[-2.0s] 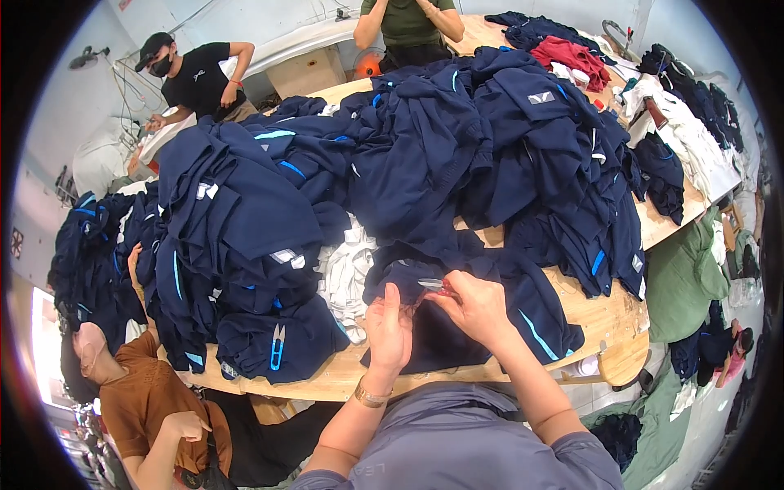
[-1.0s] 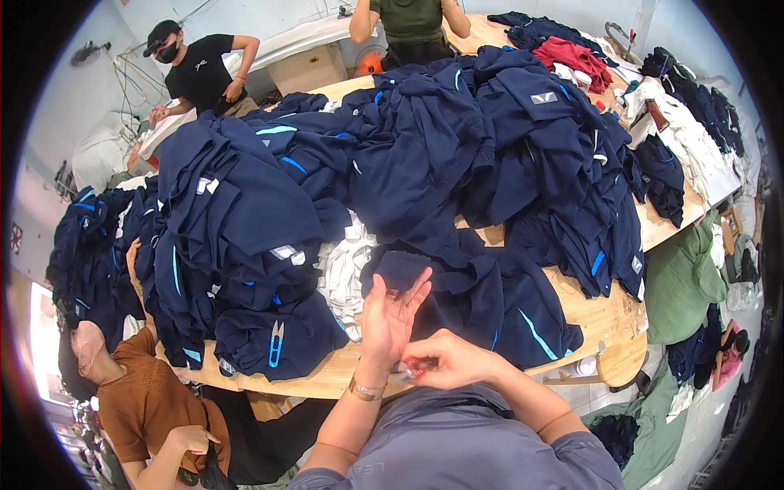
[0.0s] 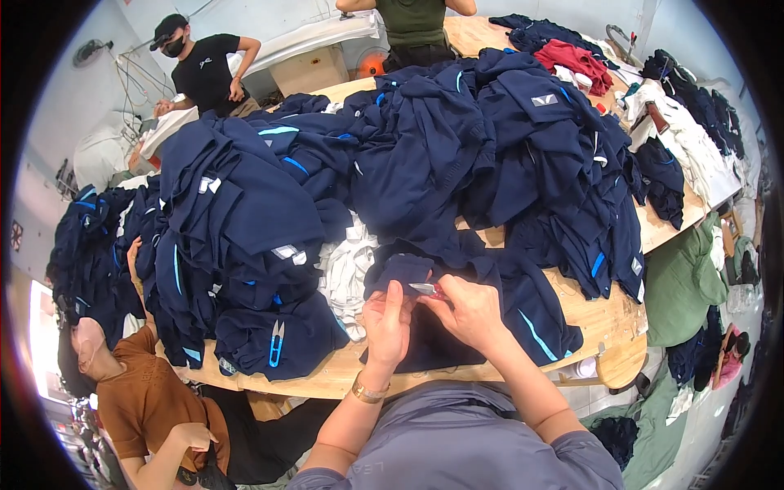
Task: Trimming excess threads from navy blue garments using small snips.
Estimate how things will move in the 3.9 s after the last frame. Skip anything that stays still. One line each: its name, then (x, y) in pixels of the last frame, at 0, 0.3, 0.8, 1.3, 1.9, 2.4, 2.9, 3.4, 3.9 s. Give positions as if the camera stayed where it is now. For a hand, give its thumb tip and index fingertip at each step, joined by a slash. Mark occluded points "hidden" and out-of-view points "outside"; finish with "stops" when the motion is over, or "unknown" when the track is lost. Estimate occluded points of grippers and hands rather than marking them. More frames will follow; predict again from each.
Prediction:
red thread snips: (432, 292) (435, 288) (417, 341) (436, 296) (430, 292) stops
left hand: (389, 284)/(411, 274) (375, 276)/(404, 268) (387, 277)/(409, 274) stops
right hand: (426, 299)/(444, 293) (422, 301)/(440, 293) (421, 327)/(408, 315) (422, 312)/(443, 305) (421, 302)/(441, 297) stops

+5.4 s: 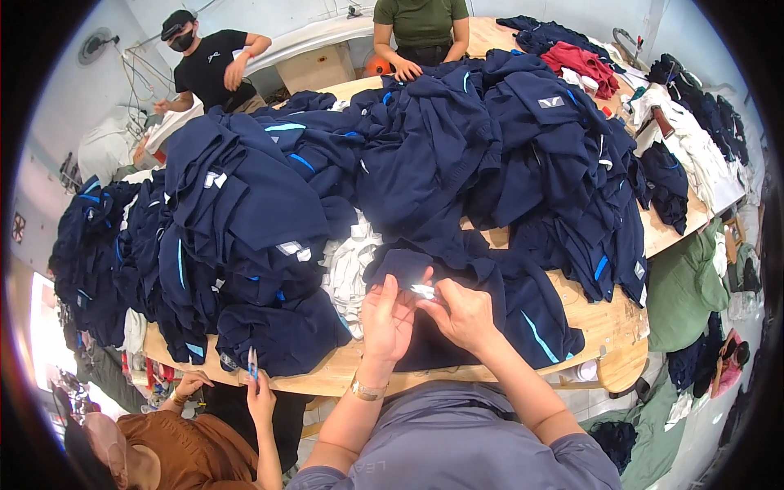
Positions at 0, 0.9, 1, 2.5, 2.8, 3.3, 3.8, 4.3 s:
red thread snips: (432, 293) (449, 276) (449, 276) (432, 283) (448, 272) (437, 279) stops
left hand: (386, 276)/(411, 272) (391, 278)/(407, 269) (392, 279)/(407, 268) (411, 286)/(411, 276) (392, 275)/(406, 265) stops
right hand: (418, 303)/(441, 298) (424, 277)/(436, 267) (422, 276)/(434, 265) (431, 283)/(434, 273) (434, 272)/(443, 276) (423, 287)/(446, 283) (431, 287)/(451, 282) (432, 289)/(450, 283)

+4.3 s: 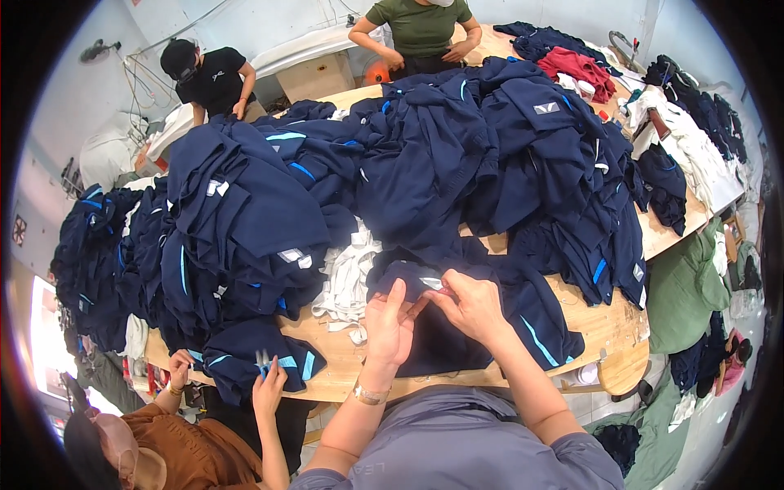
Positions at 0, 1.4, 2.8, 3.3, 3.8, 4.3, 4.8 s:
red thread snips: (441, 287) (441, 284) (474, 253) (463, 251) (500, 231) (428, 266) (461, 267)
navy shorts with light blue stripe: (480, 316) (480, 316) (460, 319) (456, 323) (453, 315) (458, 324) (450, 323)
left hand: (395, 282)/(410, 276) (402, 289)/(412, 277) (409, 288)/(407, 277) (419, 292)/(420, 275) (375, 288)/(382, 269) (405, 294)/(400, 285) (388, 281)/(383, 272)
right hand: (431, 295)/(449, 288) (434, 292)/(453, 286) (458, 274)/(473, 257) (452, 277)/(462, 260) (471, 243)/(491, 244) (418, 284)/(432, 274) (451, 298)/(463, 296)

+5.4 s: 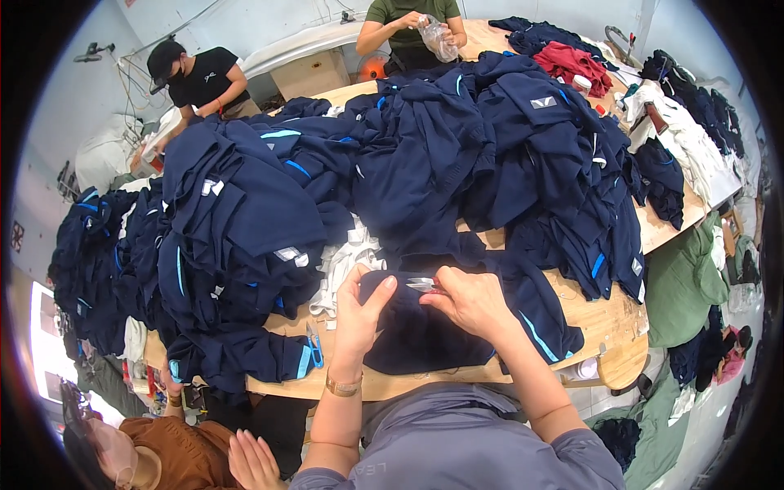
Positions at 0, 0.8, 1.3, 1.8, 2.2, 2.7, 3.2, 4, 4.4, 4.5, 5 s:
red thread snips: (432, 287) (434, 295) (433, 297) (447, 292) (416, 360) (436, 295) (432, 299) (424, 322) (454, 269) (444, 265) (420, 289)
right hand: (421, 300)/(446, 287) (425, 309)/(449, 295) (426, 310)/(450, 295) (419, 305)/(438, 291) (408, 370)/(415, 361) (426, 309)/(448, 296) (421, 314)/(445, 299) (414, 315)/(417, 295) (426, 277)/(427, 266) (420, 278)/(420, 276) (422, 284)/(416, 269)

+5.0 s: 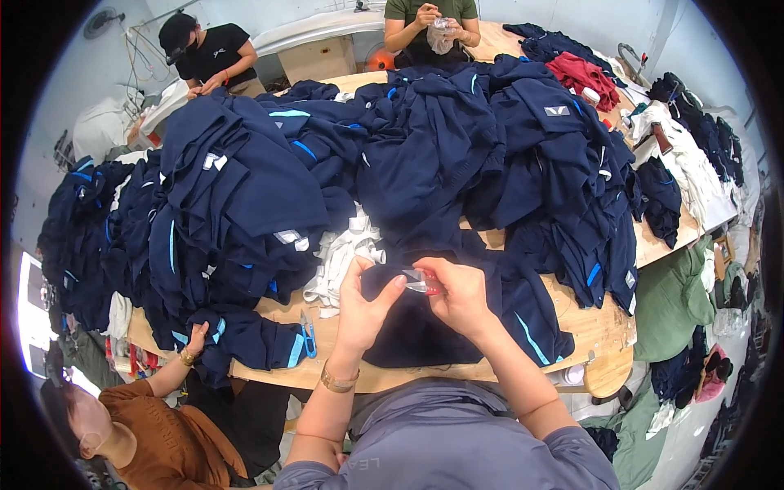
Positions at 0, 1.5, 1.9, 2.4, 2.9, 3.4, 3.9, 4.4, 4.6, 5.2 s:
red thread snips: (425, 283) (444, 280) (441, 281) (479, 224) (631, 163) (586, 141) (605, 194) (568, 279) (482, 260) (524, 293)
navy shorts with light blue stripe: (451, 316) (447, 315) (449, 316) (446, 315) (448, 271) (442, 262) (457, 278) (467, 310) (472, 310) (476, 309)
left hand: (403, 280)/(382, 276) (406, 280)/(403, 266) (410, 284)/(403, 270) (413, 288)/(400, 288) (311, 221)/(290, 236) (296, 201)/(270, 213) (349, 202)/(341, 191) (427, 325)/(416, 311) (440, 331)/(426, 308) (445, 329)/(431, 299)
right hand: (427, 278)/(423, 262) (428, 291)/(450, 282) (427, 294)/(451, 281) (446, 246)/(474, 247) (589, 157)/(613, 168) (541, 151)/(571, 158) (569, 186)/(598, 194) (543, 275)/(559, 277) (464, 276)/(485, 266) (519, 304)/(527, 289)

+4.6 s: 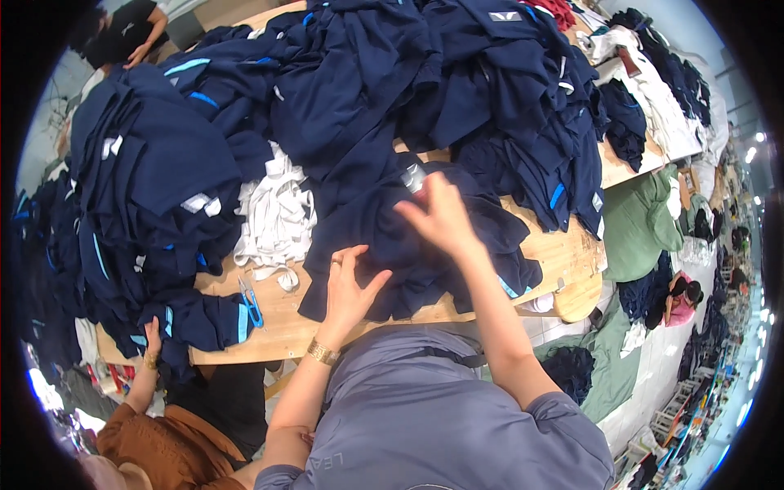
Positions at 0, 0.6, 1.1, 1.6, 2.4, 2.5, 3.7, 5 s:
red thread snips: (420, 186) (475, 219) (494, 170) (523, 163) (531, 176) (534, 175) (431, 176) (413, 236)
navy shorts with light blue stripe: (416, 245) (421, 243) (414, 256) (411, 244) (405, 253) (403, 254) (403, 261) (421, 258)
left hand: (384, 274)/(364, 250) (389, 271)/(366, 240) (329, 243)/(344, 238) (331, 230)/(325, 223) (344, 273)/(338, 257) (334, 270)/(330, 257) (351, 244)/(344, 222) (359, 264)/(353, 242)
right hand: (401, 207)/(425, 193) (471, 232)/(478, 215) (472, 185)/(488, 186) (494, 160)/(507, 168) (463, 200)/(497, 195) (474, 192)/(506, 189) (401, 204)/(432, 207) (362, 252)/(400, 260)

